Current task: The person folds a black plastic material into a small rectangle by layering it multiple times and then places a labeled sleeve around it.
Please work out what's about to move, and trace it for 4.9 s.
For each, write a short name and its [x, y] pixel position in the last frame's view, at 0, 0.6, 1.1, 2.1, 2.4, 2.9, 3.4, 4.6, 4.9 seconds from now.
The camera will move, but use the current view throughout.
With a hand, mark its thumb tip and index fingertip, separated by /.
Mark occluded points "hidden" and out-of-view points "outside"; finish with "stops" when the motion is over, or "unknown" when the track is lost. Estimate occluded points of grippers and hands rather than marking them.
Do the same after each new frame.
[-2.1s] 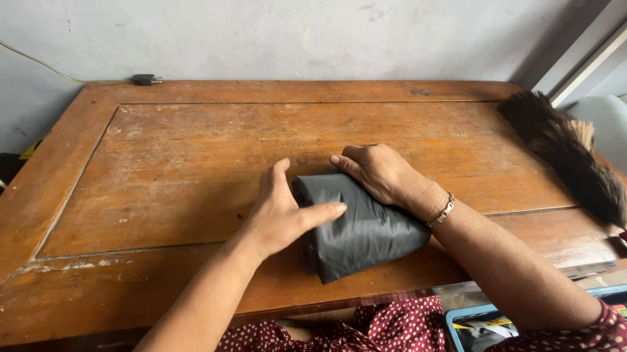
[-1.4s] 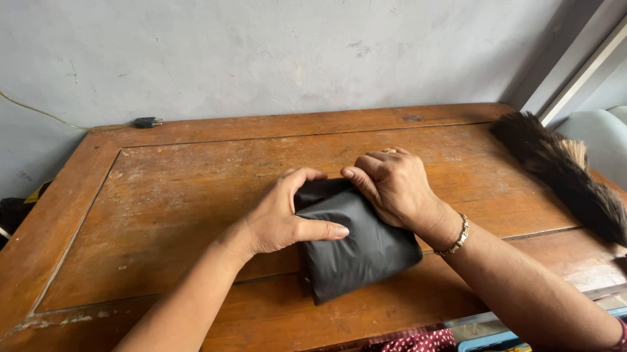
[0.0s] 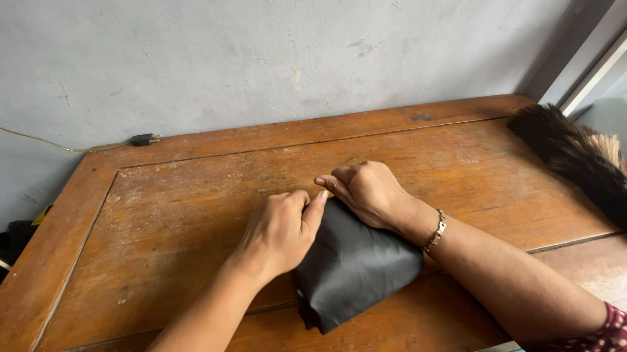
folded black plastic sheet: [355, 262] [370, 258] [351, 240] [346, 243] [340, 199] [330, 201] [335, 204] [338, 207] [339, 214]
left hand: [323, 195]/[305, 221] [331, 211]/[307, 246] [316, 214]/[297, 240] [325, 220]/[303, 246] [308, 208]/[292, 218] [333, 243]/[283, 174] [340, 238]/[294, 202] [335, 203]/[304, 190] [340, 220]/[310, 211]
right hand: [320, 173]/[348, 192] [348, 135]/[340, 174] [312, 225]/[311, 173] [310, 242]/[313, 172] [356, 168]/[361, 140] [347, 228]/[345, 166] [363, 195]/[359, 152] [355, 149]/[348, 167] [358, 152]/[371, 179]

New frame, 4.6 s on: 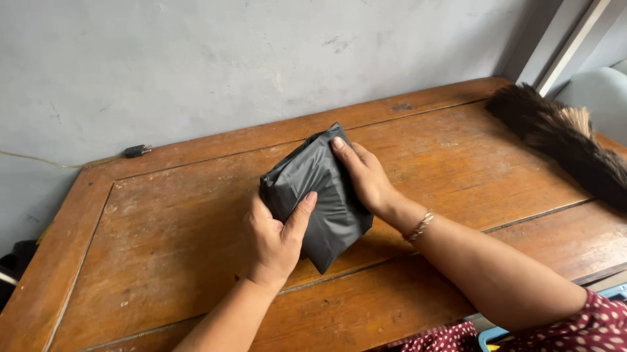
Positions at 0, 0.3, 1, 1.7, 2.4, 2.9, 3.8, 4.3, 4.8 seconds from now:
folded black plastic sheet: [318, 196] [319, 202] [310, 194] [301, 190] [269, 174] [265, 169] [266, 168] [287, 188] [332, 232]
left hand: [312, 191]/[283, 182] [317, 206]/[290, 201] [291, 182]/[275, 191] [326, 188]/[295, 178] [259, 172]/[246, 167] [263, 175]/[243, 156] [267, 176]/[240, 152] [298, 191]/[276, 171] [330, 219]/[315, 206]
right hand: [331, 140]/[328, 158] [334, 143]/[349, 167] [315, 135]/[313, 157] [313, 154]/[333, 172] [320, 212]/[308, 145] [325, 190]/[314, 144] [322, 206]/[306, 131] [308, 173]/[333, 180] [286, 235]/[301, 170]

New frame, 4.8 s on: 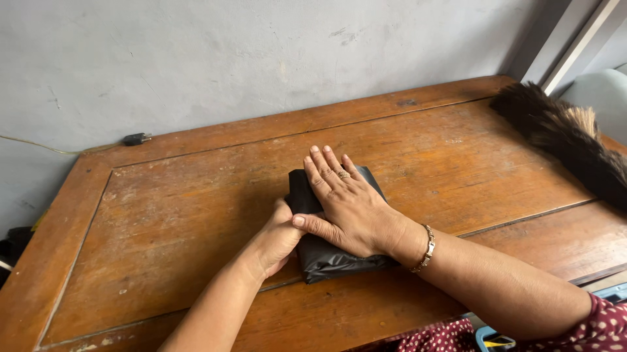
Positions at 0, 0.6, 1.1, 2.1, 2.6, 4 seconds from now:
left hand: [338, 212]/[321, 199] [332, 189]/[316, 162] [401, 226]/[379, 210] [397, 236]/[377, 208] [398, 236]/[379, 206] [337, 199]/[288, 194]
right hand: [293, 227]/[308, 162] [325, 238]/[319, 173] [308, 213]/[299, 179] [313, 215]/[297, 186] [314, 216]/[297, 187] [333, 180]/[349, 151]

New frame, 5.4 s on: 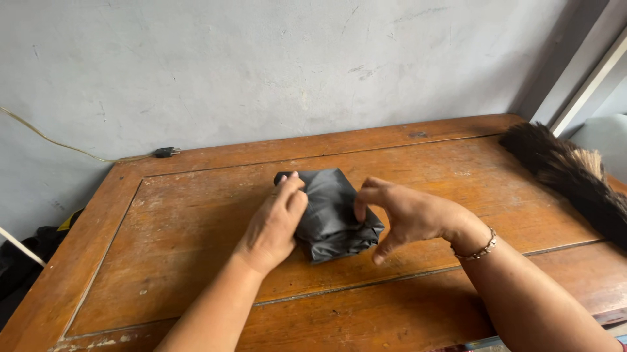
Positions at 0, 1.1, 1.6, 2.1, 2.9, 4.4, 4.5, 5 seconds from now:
folded black plastic sheet: [328, 212] [342, 227] [342, 228] [334, 220] [356, 231] [356, 215] [354, 203] [327, 206]
left hand: [287, 225]/[301, 202] [308, 247]/[327, 217] [312, 203]/[301, 223] [330, 206]/[314, 210] [352, 241]/[336, 184] [341, 209]/[324, 204] [323, 199]/[304, 185] [281, 192]/[284, 170]
right hand: [372, 253]/[357, 207] [321, 226]/[320, 185] [327, 230]/[320, 189] [324, 242]/[323, 187] [356, 233]/[356, 172] [366, 160]/[373, 178] [376, 153]/[380, 167] [361, 182]/[362, 182]

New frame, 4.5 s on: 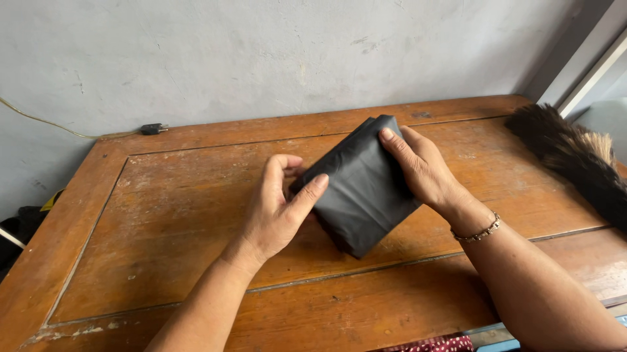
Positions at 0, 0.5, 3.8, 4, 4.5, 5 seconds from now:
folded black plastic sheet: [359, 186] [331, 189] [327, 208] [330, 208] stops
left hand: [327, 181]/[305, 166] [283, 172]/[285, 149] unknown
right hand: [384, 132]/[386, 148] [368, 163]/[368, 164] [339, 164]/[347, 173] [340, 160]/[352, 173] [338, 162]/[352, 174] [345, 166]/[347, 168]

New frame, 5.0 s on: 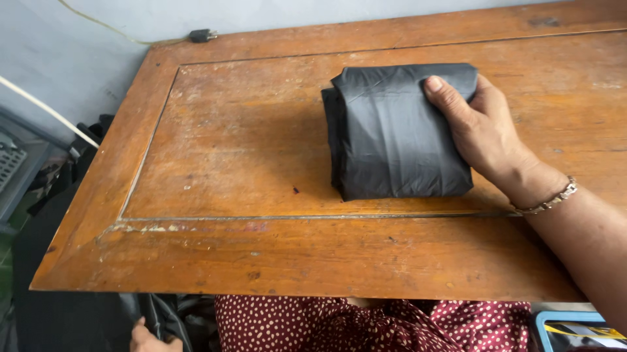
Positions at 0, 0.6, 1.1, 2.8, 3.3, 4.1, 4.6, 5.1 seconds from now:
folded black plastic sheet: [402, 132] [403, 134] [403, 132] [395, 132] [395, 132] [476, 86] [513, 70] [500, 99]
black labeled pouch with yellow zipper: hidden hidden hidden hidden hidden [305, 105] [331, 115] [319, 115]
left hand: [168, 343]/[141, 323] [198, 326]/[185, 314] [178, 323]/[152, 304] unknown
right hand: [431, 81]/[430, 85] [432, 83]/[430, 91] [431, 84]/[431, 93] [417, 70]/[430, 89] [416, 73]/[430, 93] [501, 26]/[513, 54] [543, 2]/[546, 27] [575, 8]/[536, 15]

